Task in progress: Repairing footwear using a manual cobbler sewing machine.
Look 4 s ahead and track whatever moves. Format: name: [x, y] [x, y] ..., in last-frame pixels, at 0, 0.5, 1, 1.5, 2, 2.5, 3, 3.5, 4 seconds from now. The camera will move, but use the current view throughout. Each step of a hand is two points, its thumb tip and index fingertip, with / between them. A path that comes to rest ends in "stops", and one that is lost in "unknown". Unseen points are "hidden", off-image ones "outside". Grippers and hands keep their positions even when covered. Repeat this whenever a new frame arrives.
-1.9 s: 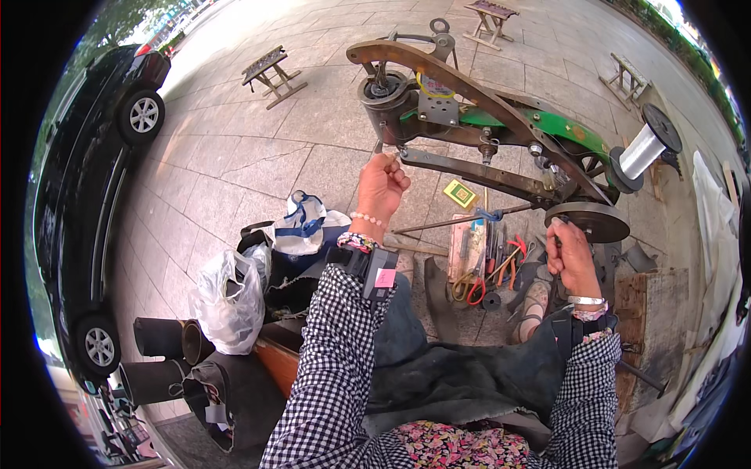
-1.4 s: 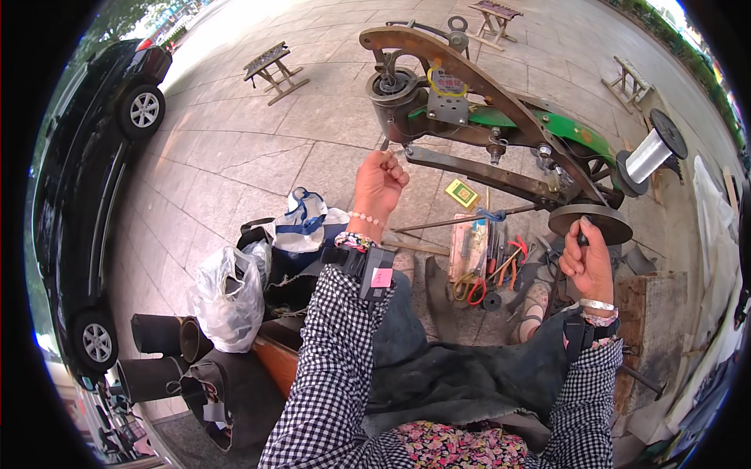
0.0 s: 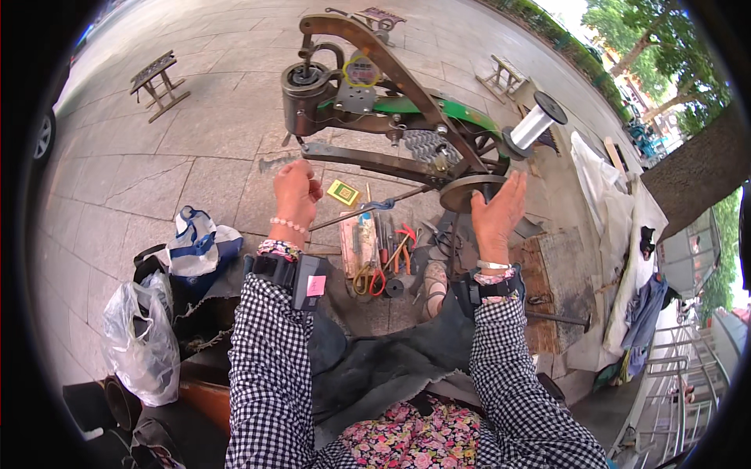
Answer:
metal hand wheel with crank handle: [473, 192] [473, 195] [485, 197] stops
left hand: [307, 164]/[306, 164] [309, 165]/[307, 164] [309, 161]/[307, 157] [315, 165]/[305, 154] [315, 153]/[303, 148] [320, 157]/[313, 155] [321, 156]/[317, 153] [321, 157]/[317, 154] [298, 154]/[285, 151]
right hand: [479, 193]/[518, 173] [490, 198]/[512, 183] [508, 205]/[520, 194] [420, 186]/[418, 170] [420, 127]/[416, 129] [431, 133]/[424, 140] [427, 134]/[434, 147] [394, 146]/[396, 154] [392, 153]/[395, 157]

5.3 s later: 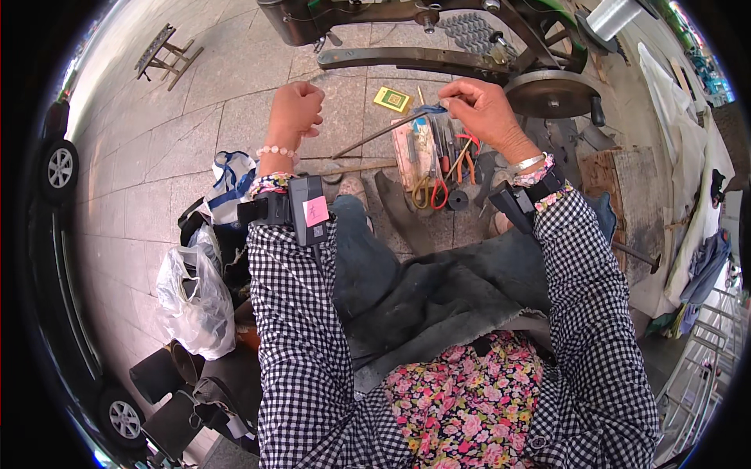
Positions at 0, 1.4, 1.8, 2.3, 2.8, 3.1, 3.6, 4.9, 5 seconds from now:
orange-handled screwdriver: hidden hidden hidden hidden [475, 175] [453, 156] [432, 104] stops
left hand: [321, 96]/[322, 98] [437, 199]/[437, 163] [450, 207]/[449, 174] [459, 207]/[457, 177] [459, 185]/[454, 168] [448, 152]/[431, 154] [433, 122]/[426, 128] [436, 111]/[440, 112] [438, 110]/[444, 112]
right hand: [448, 103]/[445, 96] [466, 171]/[459, 168] [466, 175]/[458, 163] [465, 173]/[464, 163] [475, 164]/[478, 171] [462, 165]/[466, 155] [460, 109]/[464, 103] [446, 60]/[446, 48] [448, 59]/[448, 48]

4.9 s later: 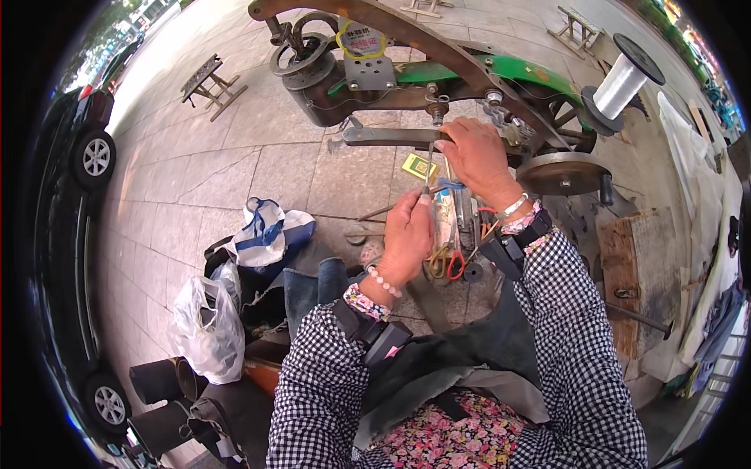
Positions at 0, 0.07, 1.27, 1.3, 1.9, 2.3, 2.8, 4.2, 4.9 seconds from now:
orange-handled screwdriver: [426, 191] [427, 190] [433, 186] [432, 187] [421, 187] [417, 184] [420, 171] [422, 182] [447, 182]
left hand: [425, 199]/[431, 198] [427, 198]/[435, 199] [432, 196]/[443, 197] [432, 196]/[442, 197] [422, 198]/[428, 196] [418, 191]/[430, 192] [422, 177]/[432, 180] [426, 192]/[438, 193] [444, 204]/[443, 181]
right hand: [440, 145]/[442, 132] [443, 144]/[445, 132] [442, 127]/[448, 126] [442, 128]/[448, 127] [432, 130]/[454, 132] [433, 134]/[449, 133] [435, 129]/[446, 132] [438, 113]/[452, 116] [406, 141]/[420, 111]

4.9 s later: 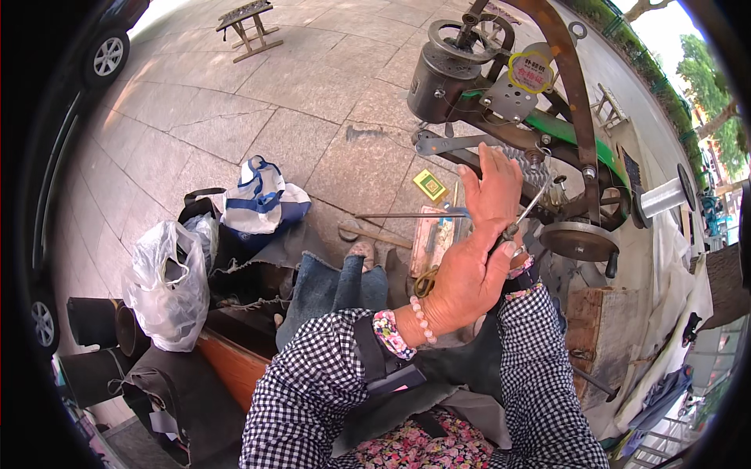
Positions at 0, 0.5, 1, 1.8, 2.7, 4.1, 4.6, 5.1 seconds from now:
orange-handled screwdriver: [513, 229] [534, 258] [528, 260] [464, 200] [401, 181] [448, 240] [474, 253] [481, 258]
long metal needle cover plate: [455, 144] [444, 141] [440, 139] [432, 129] stops
left hand: [506, 247]/[507, 225] [519, 275]/[530, 242] [517, 279]/[521, 249] [467, 226]/[468, 209] [399, 190]/[404, 189] [453, 222]/[455, 229] [223, 273]/[216, 265] [226, 284]/[215, 280]
right hand: [462, 169]/[485, 146] [442, 177]/[474, 131] [421, 165]/[464, 129] [439, 186]/[451, 145] [454, 201]/[455, 155] [454, 236]/[441, 195] [471, 259]/[475, 239] [473, 272]/[479, 263]

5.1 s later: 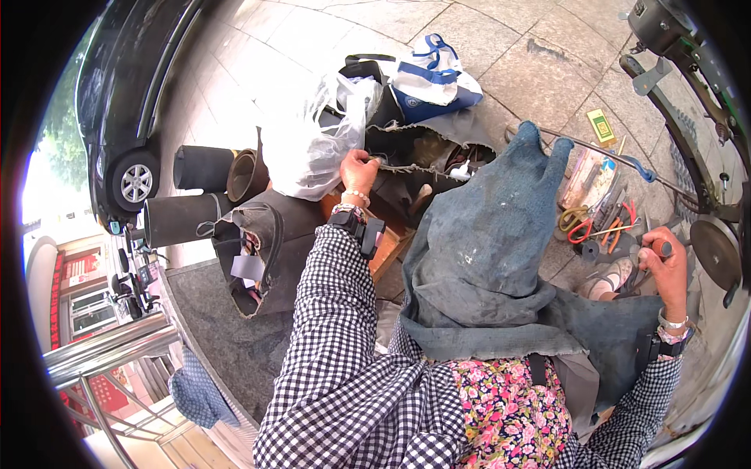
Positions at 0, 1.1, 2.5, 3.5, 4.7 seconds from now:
orange-handled screwdriver: [652, 244] [652, 230] [664, 230] [707, 290] [701, 279]
small grimy plastic oil bottle: [371, 159] [364, 132] [633, 130] [589, 65] [585, 56]
left hand: [376, 162]/[365, 155] [356, 136]/[346, 130] [628, 146]/[629, 134] [588, 65]/[578, 53] [580, 46]/[569, 38]
right hand: [641, 255]/[647, 248] [642, 241]/[645, 231] [680, 225]/[661, 205] [731, 294]/[726, 281] [728, 267]/[723, 255]

